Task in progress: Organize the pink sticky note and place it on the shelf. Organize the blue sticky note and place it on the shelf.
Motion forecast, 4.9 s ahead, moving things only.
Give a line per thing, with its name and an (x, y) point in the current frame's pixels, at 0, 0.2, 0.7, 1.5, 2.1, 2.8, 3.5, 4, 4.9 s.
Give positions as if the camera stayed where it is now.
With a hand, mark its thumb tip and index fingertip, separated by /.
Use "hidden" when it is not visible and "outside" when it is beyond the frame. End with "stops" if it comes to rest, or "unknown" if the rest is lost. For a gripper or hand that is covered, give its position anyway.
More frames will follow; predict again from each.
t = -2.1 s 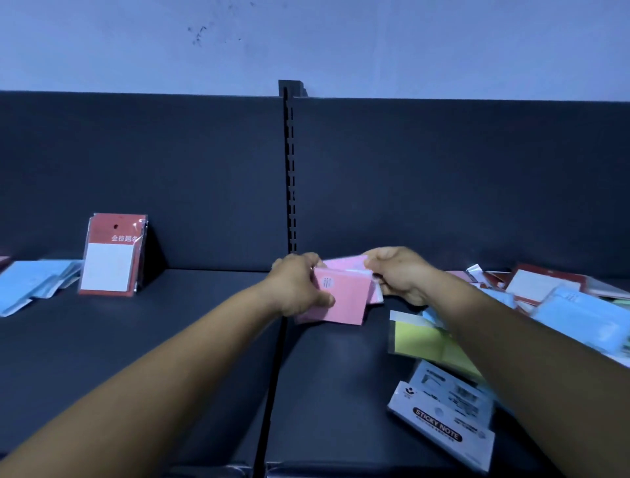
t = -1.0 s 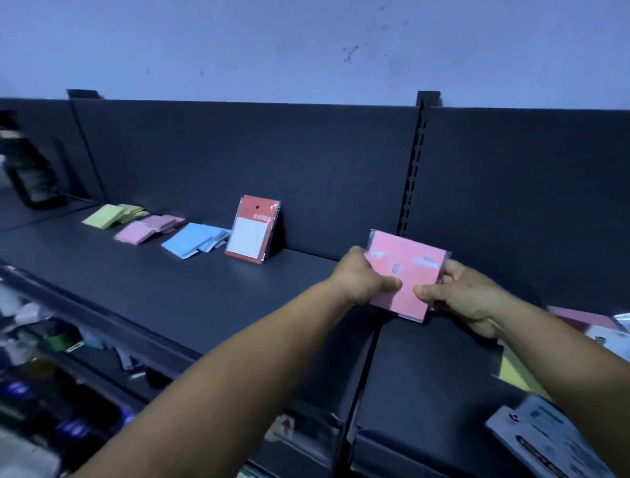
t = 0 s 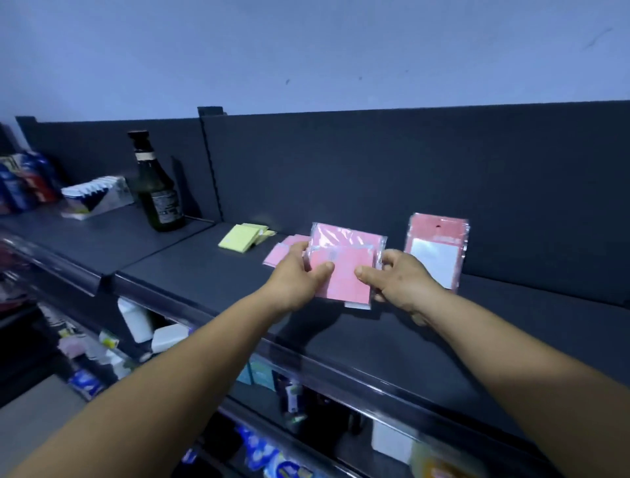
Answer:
stack of pink sticky notes: (345, 266) (295, 261) (273, 263) (262, 262) stops
stack of blue sticky note packs: outside outside outside outside outside outside outside outside (550, 276)
left hand: (331, 262)/(325, 248) (278, 252)/(273, 247) (259, 248)/(253, 239) (501, 326)/(492, 283) outside outside outside outside (511, 278)/(492, 232)
right hand: (352, 271)/(360, 265) (299, 271)/(318, 257) (276, 259)/(297, 253) (519, 330)/(550, 304) outside outside outside outside (543, 277)/(544, 263)

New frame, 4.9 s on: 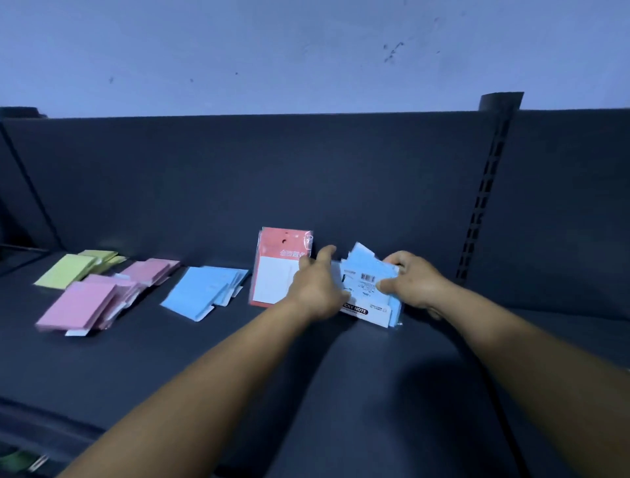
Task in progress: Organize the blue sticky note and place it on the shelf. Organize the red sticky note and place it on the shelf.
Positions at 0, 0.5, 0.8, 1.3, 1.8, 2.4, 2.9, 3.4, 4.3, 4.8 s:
stack of blue sticky note packs: (368, 289) (277, 298) (183, 307) (189, 318) (164, 321) stops
left hand: (346, 291)/(332, 243) (266, 301)/(259, 270) (175, 301)/(166, 273) (194, 288)/(195, 249) (381, 302)/(368, 257) outside outside outside outside outside
right hand: (377, 285)/(379, 271) (296, 289)/(292, 274) (193, 295)/(208, 279) (203, 293)/(224, 259) (400, 294)/(406, 259) outside outside outside outside outside

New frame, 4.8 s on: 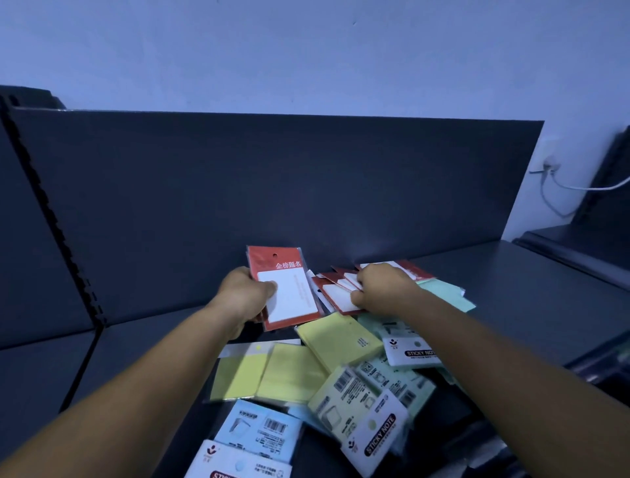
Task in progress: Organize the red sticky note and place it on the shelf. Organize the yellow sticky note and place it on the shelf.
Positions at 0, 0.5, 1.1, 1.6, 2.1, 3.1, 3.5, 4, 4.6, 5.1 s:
stack of red sticky note packs: (283, 287) (286, 283) (275, 271) (233, 287) (11, 346) outside outside outside stops
left hand: (273, 281)/(273, 278) (267, 270)/(269, 275) (254, 297)/(245, 266) (190, 307)/(184, 282) outside outside outside outside (96, 450)/(104, 370) (267, 380)/(253, 328)
right hand: (359, 293)/(370, 295) (320, 266)/(325, 271) (281, 292)/(285, 259) (239, 300)/(230, 279) outside outside outside outside (134, 432)/(177, 361) (318, 361)/(321, 345)

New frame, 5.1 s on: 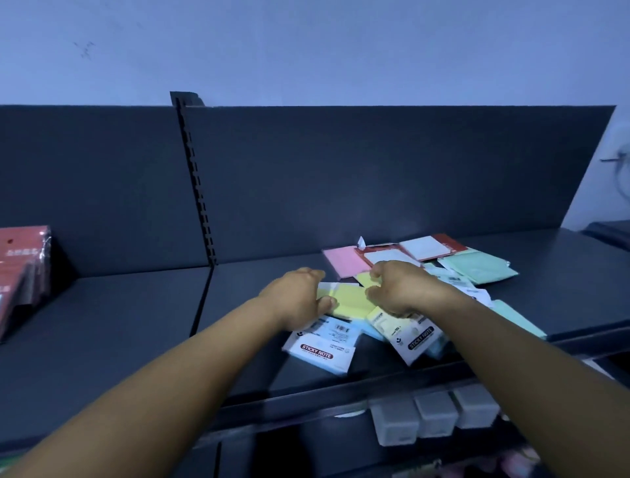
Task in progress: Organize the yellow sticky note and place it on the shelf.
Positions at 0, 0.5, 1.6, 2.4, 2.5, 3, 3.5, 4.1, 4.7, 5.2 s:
stack of yellow sticky notes: (350, 299) (355, 291) (302, 293) (291, 278) (286, 286) (285, 283) (281, 267) (176, 270) (100, 260) (58, 235)
left hand: (334, 299)/(323, 267) (354, 311)/(346, 276) (284, 290)/(280, 281) (265, 252)/(269, 269) (266, 271)/(265, 275) (280, 288)/(266, 273) (272, 269)/(258, 256) (139, 271)/(125, 261) (59, 266)/(61, 250) (0, 244)/(5, 230)
right hand: (372, 291)/(374, 284) (359, 304)/(366, 262) (358, 312)/(348, 286) (302, 258)/(295, 257) (292, 262)/(286, 251) (287, 285)/(303, 261) (288, 273)/(292, 264) (197, 274)/(185, 262) (119, 261)/(129, 245) (72, 224)/(76, 214)

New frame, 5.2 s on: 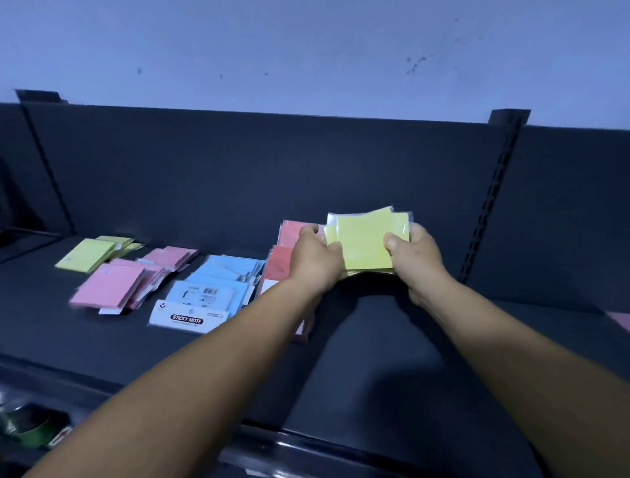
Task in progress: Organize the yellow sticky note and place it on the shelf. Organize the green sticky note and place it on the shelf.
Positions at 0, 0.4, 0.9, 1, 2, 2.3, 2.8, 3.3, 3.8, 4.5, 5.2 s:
stack of yellow sticky notes: (367, 241) (245, 248) (81, 251) (72, 257) (58, 270) stops
blue sticky note pack with white header: outside outside outside outside outside outside outside outside outside (626, 385) (626, 385)
left hand: (333, 243)/(328, 229) (202, 261)/(209, 238) (26, 257)/(37, 245) (16, 259)/(24, 250) (96, 239)/(106, 216) (192, 263)/(202, 233) (422, 348)/(413, 298) outside outside outside outside
right hand: (389, 235)/(386, 224) (267, 246)/(262, 237) (67, 253)/(82, 239) (61, 262)/(72, 249) (109, 237)/(137, 222) (199, 253)/(225, 234) (448, 346)/(459, 311) outside outside outside outside

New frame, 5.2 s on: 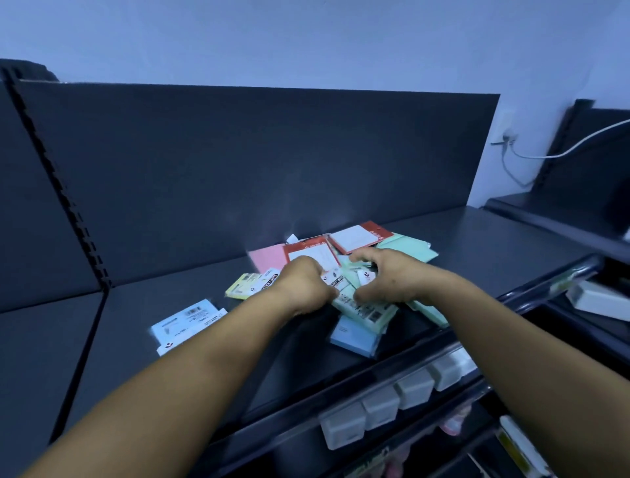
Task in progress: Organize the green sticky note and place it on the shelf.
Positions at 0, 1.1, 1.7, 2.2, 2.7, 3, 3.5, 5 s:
stack of green sticky note packs: (356, 294) (314, 261) (332, 235) (178, 254) outside outside outside (63, 283)
left hand: (335, 290)/(327, 289) (306, 253)/(298, 251) (312, 230)/(316, 222) (182, 243)/(181, 231) outside outside outside (365, 283)/(350, 256)
right hand: (356, 298)/(347, 261) (372, 259)/(369, 245) (363, 203)/(353, 206) (206, 208)/(206, 217) outside outside outside/(2, 260) (378, 261)/(373, 246)

